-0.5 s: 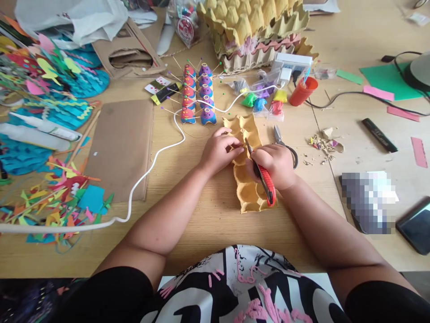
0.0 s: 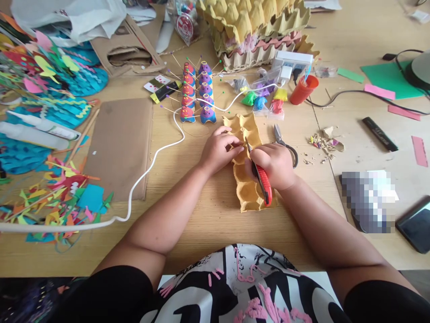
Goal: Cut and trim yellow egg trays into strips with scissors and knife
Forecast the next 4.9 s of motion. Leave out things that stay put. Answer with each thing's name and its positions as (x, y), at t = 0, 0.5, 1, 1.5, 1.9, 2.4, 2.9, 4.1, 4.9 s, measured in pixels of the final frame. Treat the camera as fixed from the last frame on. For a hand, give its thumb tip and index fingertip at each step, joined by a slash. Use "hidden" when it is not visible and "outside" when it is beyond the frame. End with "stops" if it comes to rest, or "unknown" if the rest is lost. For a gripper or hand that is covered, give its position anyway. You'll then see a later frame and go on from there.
red and black utility knife: (261, 175) (261, 171) (261, 171) (266, 170) (267, 172) (263, 179) (275, 165) (276, 178) (275, 177)
right hand: (249, 157)/(252, 163) (250, 155)/(250, 159) (249, 155)/(251, 159) (248, 156)/(250, 154) (249, 159)/(252, 158) (249, 164)/(252, 165) (254, 151)/(259, 145) (250, 164)/(262, 165) (252, 163)/(259, 163)

